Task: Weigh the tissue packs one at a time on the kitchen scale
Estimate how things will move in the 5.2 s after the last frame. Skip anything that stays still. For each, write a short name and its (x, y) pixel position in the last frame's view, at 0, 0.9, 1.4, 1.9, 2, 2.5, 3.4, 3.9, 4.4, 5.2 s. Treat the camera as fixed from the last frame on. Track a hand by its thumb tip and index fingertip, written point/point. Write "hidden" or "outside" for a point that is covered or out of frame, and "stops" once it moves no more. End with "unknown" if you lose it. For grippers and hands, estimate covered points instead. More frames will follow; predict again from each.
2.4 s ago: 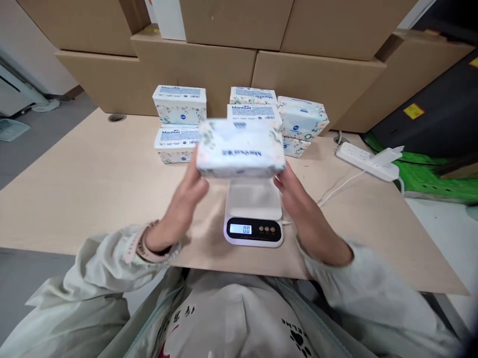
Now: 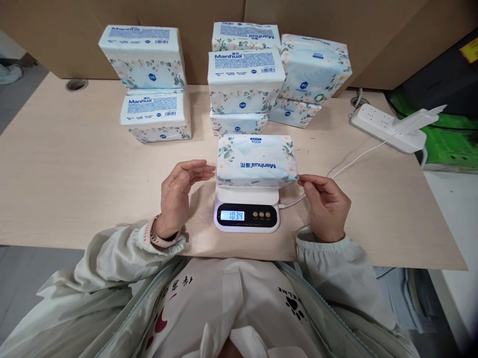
floral tissue pack: (256, 161) (331, 127) (313, 131) stops
floral tissue pack: (155, 116) (155, 116) (155, 116) (144, 117) (130, 99) (252, 169) (254, 165) stops
left hand: (184, 169)/(204, 164) (308, 135)/(313, 131) (116, 92)/(121, 95) (104, 115)/(129, 118) (87, 120)/(115, 114) (205, 189)/(217, 162) (181, 169)/(195, 158) (175, 168)/(199, 174) (173, 169)/(198, 179) (176, 168)/(184, 195)
right hand: (305, 182)/(300, 178) (319, 152)/(344, 137) (329, 126)/(322, 119) (140, 104)/(148, 103) (145, 119)/(146, 95) (278, 205)/(291, 167) (358, 181)/(321, 177) (368, 183)/(319, 182) (371, 184)/(318, 182) (372, 185)/(318, 183)

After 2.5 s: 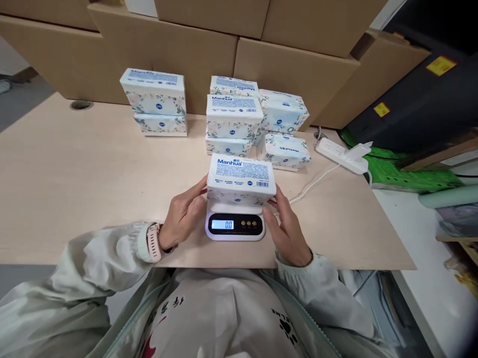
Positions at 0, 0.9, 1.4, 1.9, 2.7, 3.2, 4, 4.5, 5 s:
floral tissue pack: (241, 180) (243, 176) (243, 176) (243, 176) (243, 176) (247, 176) (305, 133) stops
floral tissue pack: (154, 92) (154, 92) (154, 92) (154, 92) (154, 92) (154, 92) (154, 92) (152, 93) (120, 77)
left hand: (202, 195)/(213, 173) (182, 177)/(194, 169) (179, 175)/(196, 183) (176, 176)/(196, 187) (179, 176)/(182, 201) (201, 176)/(216, 178) (159, 88)/(169, 103) (105, 66)/(138, 91) (80, 89)/(121, 102)
right hand: (263, 210)/(271, 178) (321, 189)/(296, 188) (327, 191)/(295, 192) (329, 192)/(294, 192) (330, 192)/(294, 193) (268, 208)/(266, 182) (383, 138)/(369, 122) (173, 62)/(182, 89) (164, 97)/(171, 76)

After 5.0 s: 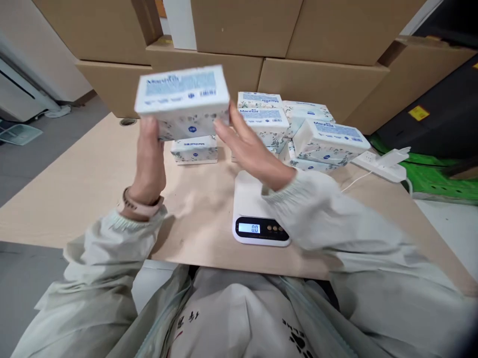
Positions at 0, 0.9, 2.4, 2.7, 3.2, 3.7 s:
floral tissue pack: (183, 101) (275, 182) stops
left hand: (160, 112)/(177, 120) (226, 191)/(220, 148) (206, 179)/(228, 171) stops
right hand: (220, 115)/(217, 98) (398, 218)/(433, 185) (366, 202)/(329, 198) stops

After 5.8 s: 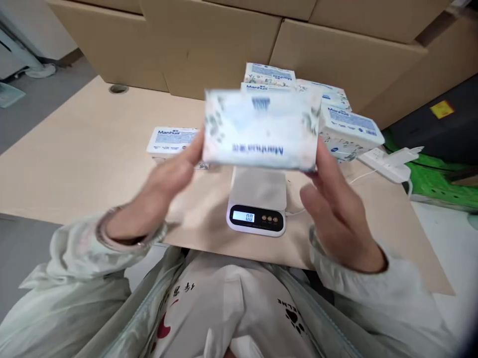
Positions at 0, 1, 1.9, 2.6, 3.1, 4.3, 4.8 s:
floral tissue pack: (173, 145) (173, 145) (173, 145) (173, 145) (173, 145) (173, 145) (197, 108)
floral tissue pack: (261, 129) (272, 173) (272, 173) (272, 173) (272, 173) (272, 173) (180, 77)
left hand: (196, 147)/(214, 118) (207, 166)/(227, 158) (208, 167)/(228, 158) (213, 168)/(231, 159) (218, 168)/(235, 158) (146, 150)/(163, 159) (181, 81)/(192, 89)
right hand: (298, 188)/(316, 125) (350, 189)/(327, 185) (352, 191)/(329, 189) (344, 191)/(330, 187) (348, 190)/(335, 187) (195, 164)/(198, 156) unknown

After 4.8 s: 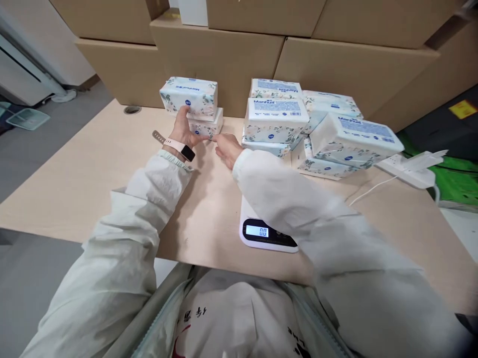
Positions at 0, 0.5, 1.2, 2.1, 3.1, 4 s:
floral tissue pack: (205, 123) (223, 124) stops
floral tissue pack: (276, 119) (274, 119) (282, 181) stops
left hand: (190, 101)/(200, 106) (237, 106)/(253, 114) (242, 199)/(249, 170) (222, 185)/(240, 168) (221, 181)/(245, 173) (225, 181)/(246, 174)

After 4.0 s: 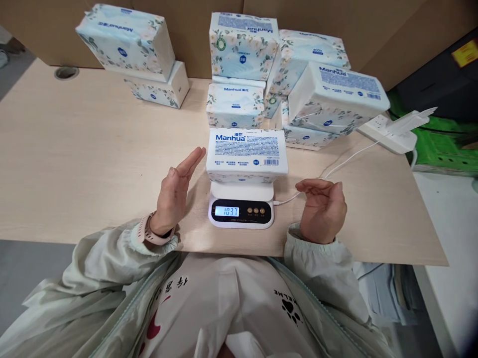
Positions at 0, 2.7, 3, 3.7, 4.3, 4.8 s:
floral tissue pack: (236, 104) (231, 106) (242, 135) (243, 155) stops
left hand: (169, 163)/(204, 152) (198, 95)/(224, 90) unknown
right hand: (341, 181)/(307, 184) (254, 102)/(250, 96) (278, 173)/(278, 134) (341, 173)/(312, 161) (347, 173)/(309, 162) (344, 174)/(308, 165)

